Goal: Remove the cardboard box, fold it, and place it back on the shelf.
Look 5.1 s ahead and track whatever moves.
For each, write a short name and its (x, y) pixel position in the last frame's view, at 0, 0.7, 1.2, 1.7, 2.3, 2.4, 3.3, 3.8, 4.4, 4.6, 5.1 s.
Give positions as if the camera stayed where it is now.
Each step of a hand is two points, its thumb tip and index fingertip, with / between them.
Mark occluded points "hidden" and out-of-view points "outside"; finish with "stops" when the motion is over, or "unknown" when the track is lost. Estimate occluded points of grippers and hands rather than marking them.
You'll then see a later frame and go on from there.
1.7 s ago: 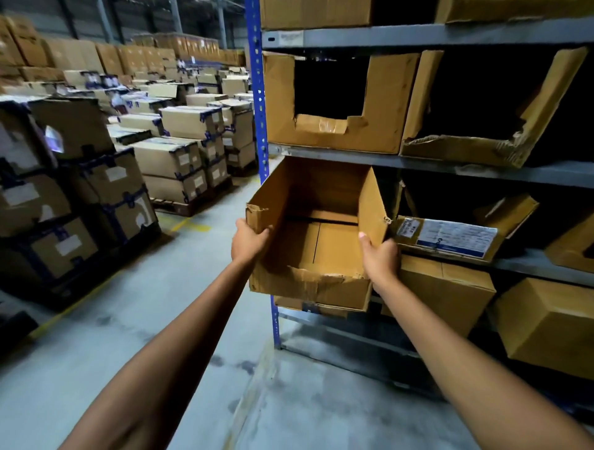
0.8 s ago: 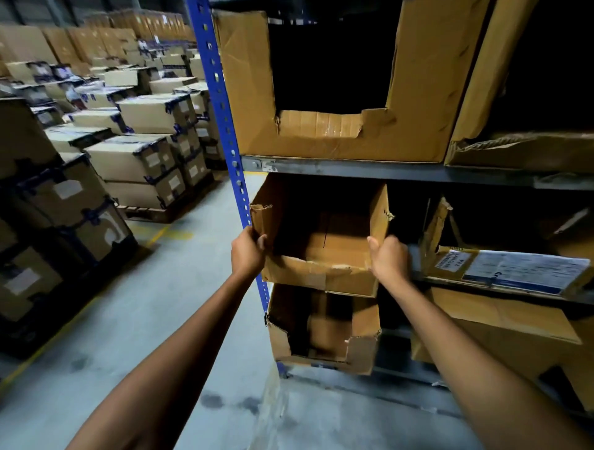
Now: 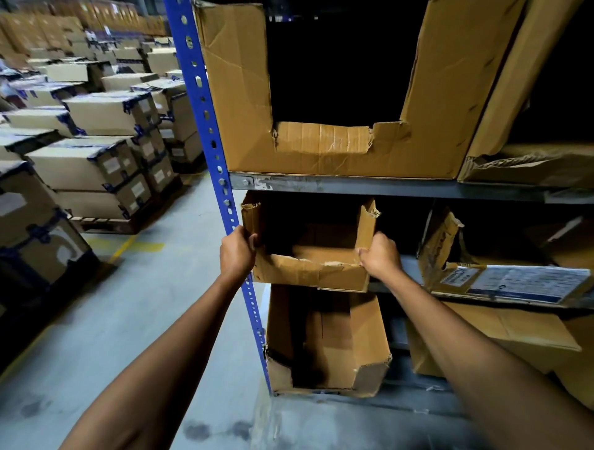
open cardboard bin with dark mark: (325, 341) (325, 341) (325, 341) (332, 338) (318, 327) (317, 326) (308, 319) (307, 317) (305, 314) (301, 311) (301, 311)
left hand: (255, 234)/(249, 239) (252, 232)/(246, 235) (263, 302)/(245, 294) (289, 354)/(273, 356) (281, 323)/(261, 320) (281, 317)/(259, 315) (274, 292)/(254, 296) (275, 289)/(256, 292) (280, 295)/(256, 295) (299, 308)/(275, 299) (379, 335)/(369, 329)
right hand: (360, 248)/(370, 246) (356, 243)/(365, 243) (364, 304)/(386, 289) (349, 366)/(389, 351) (335, 334)/(363, 322) (334, 327)/(361, 316) (329, 307)/(357, 297) (327, 302)/(346, 301) (326, 307)/(361, 299) (344, 315)/(386, 307) (464, 383)/(502, 386)

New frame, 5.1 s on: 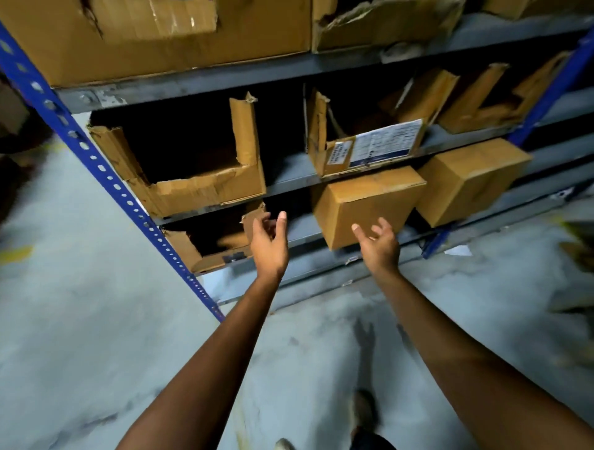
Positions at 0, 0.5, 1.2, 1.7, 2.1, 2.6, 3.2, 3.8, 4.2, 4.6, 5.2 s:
plain cardboard bin with cut-out front: (368, 206) (368, 206) (370, 204) (364, 209) (368, 214) (382, 243) (481, 358) (570, 424) (544, 389) (484, 337) (498, 325)
left hand: (283, 214)/(276, 216) (340, 183)/(341, 191) (339, 186)/(335, 193) (333, 192)/(336, 200) (350, 218)/(356, 222) (430, 306)/(431, 302) outside outside outside (584, 374)/(556, 371) (523, 290)/(500, 283)
right hand: (354, 226)/(379, 219) (452, 198)/(458, 201) (424, 182)/(435, 181) (409, 175)/(412, 181) (420, 184)/(418, 196) (462, 236)/(448, 232) (578, 308)/(525, 305) outside/(580, 331) (570, 273)/(546, 297) (507, 251)/(486, 254) (499, 246)/(486, 248)

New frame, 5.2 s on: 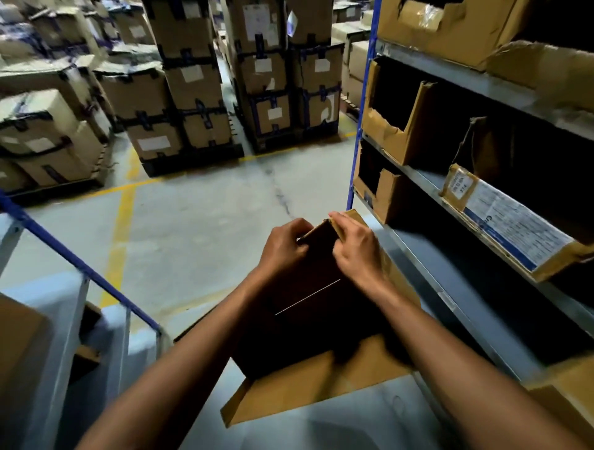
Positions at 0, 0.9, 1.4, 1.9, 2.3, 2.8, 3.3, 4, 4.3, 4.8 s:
plain cardboard bin with cut-out front: (311, 325) (320, 289) (276, 290) (266, 277) (264, 282) (258, 314) (258, 293) (282, 294) (297, 321) (338, 337)
left hand: (308, 247)/(314, 238) (271, 248)/(283, 237) (239, 266)/(243, 268) (228, 262)/(231, 273) (242, 248)/(249, 248) (230, 257)/(228, 252) (225, 246)/(223, 240) (251, 233)/(254, 225) (270, 243)/(275, 230) (291, 259)/(300, 243)
right hand: (344, 238)/(331, 210) (303, 226)/(296, 228) (262, 245)/(266, 232) (235, 254)/(247, 270) (247, 239)/(256, 240) (240, 246)/(243, 255) (314, 272)/(325, 269) (349, 285)/(350, 288) (379, 328)/(377, 332) (421, 402)/(427, 396)

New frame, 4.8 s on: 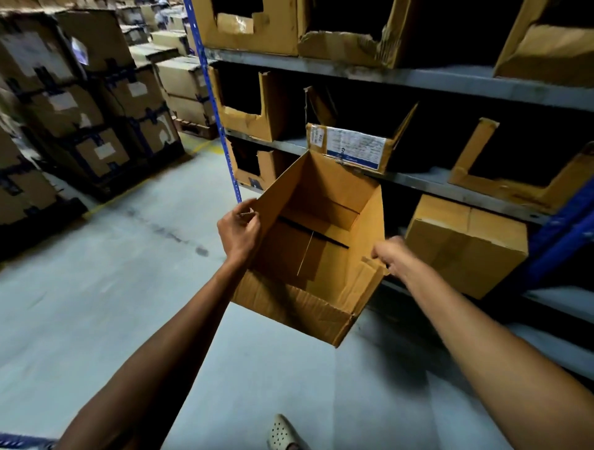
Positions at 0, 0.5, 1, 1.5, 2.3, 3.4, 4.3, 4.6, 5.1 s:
plain cardboard bin with cut-out front: (311, 249) (313, 247) (320, 231) (322, 215) (326, 200) (330, 194) stops
left hand: (252, 213)/(252, 199) (253, 231)/(253, 230) (255, 211)/(271, 221) (265, 212)/(272, 216) (290, 179)/(293, 183) (304, 166)/(304, 171) (308, 162)/(308, 164) (306, 165)/(306, 163) (350, 167)/(355, 168)
right hand: (373, 253)/(373, 251) (371, 257)/(373, 258) (363, 245)/(359, 246) (365, 226)/(360, 233) (354, 201)/(361, 201) (357, 183)/(361, 186) (360, 181)/(365, 181) (361, 180)/(367, 181) (403, 191)/(402, 187)

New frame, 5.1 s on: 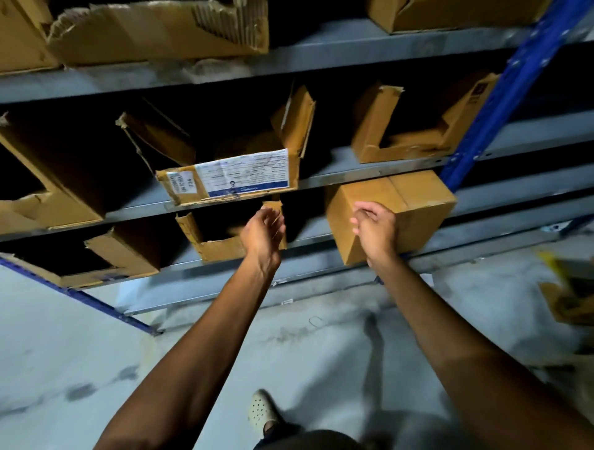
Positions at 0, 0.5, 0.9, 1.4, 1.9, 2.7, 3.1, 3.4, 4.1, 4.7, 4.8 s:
cardboard bin with clear tape: (394, 213) (394, 213) (388, 217) (381, 219) (390, 230) (397, 329) (437, 387) (397, 371) (368, 356) (299, 368) (293, 364)
left hand: (271, 211)/(275, 207) (363, 202)/(369, 204) (357, 192)/(357, 196) (366, 207)/(361, 216) (413, 262)/(400, 266) outside outside outside outside/(373, 430) outside/(189, 445) outside/(170, 431)
right hand: (358, 212)/(352, 206) (474, 218)/(467, 211) (461, 192)/(463, 187) (441, 194)/(454, 193) (468, 221)/(469, 236) (525, 315)/(513, 320) (498, 323)/(491, 331) (464, 272)/(471, 284) (372, 243)/(393, 259) (280, 238)/(272, 247) (273, 240)/(259, 231)

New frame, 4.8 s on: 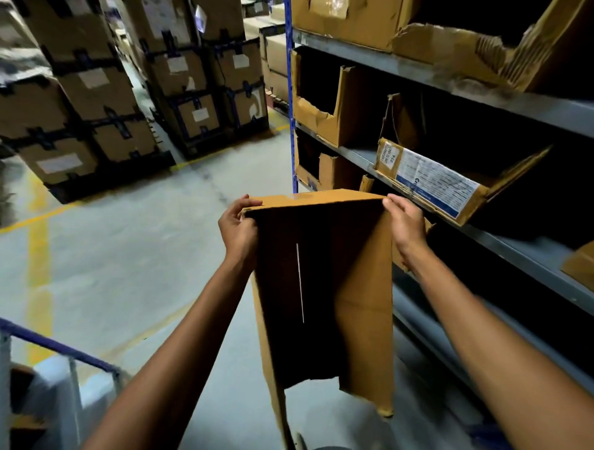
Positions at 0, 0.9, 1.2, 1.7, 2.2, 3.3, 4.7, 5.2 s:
cardboard bin with clear tape: (322, 297) (308, 278) (316, 322) (299, 323) (293, 303) (279, 310) outside outside
left hand: (254, 223)/(263, 206) (286, 266)/(289, 258) (260, 276)/(260, 273) (288, 289)/(286, 282) (284, 257)/(280, 244) (226, 257)/(227, 247) (323, 365)/(318, 376) (391, 407)/(389, 415)
right hand: (384, 203)/(385, 196) (300, 270)/(299, 266) (305, 273)/(313, 268) (312, 285)/(323, 276) (292, 249)/(303, 253) (354, 233)/(358, 257) outside outside

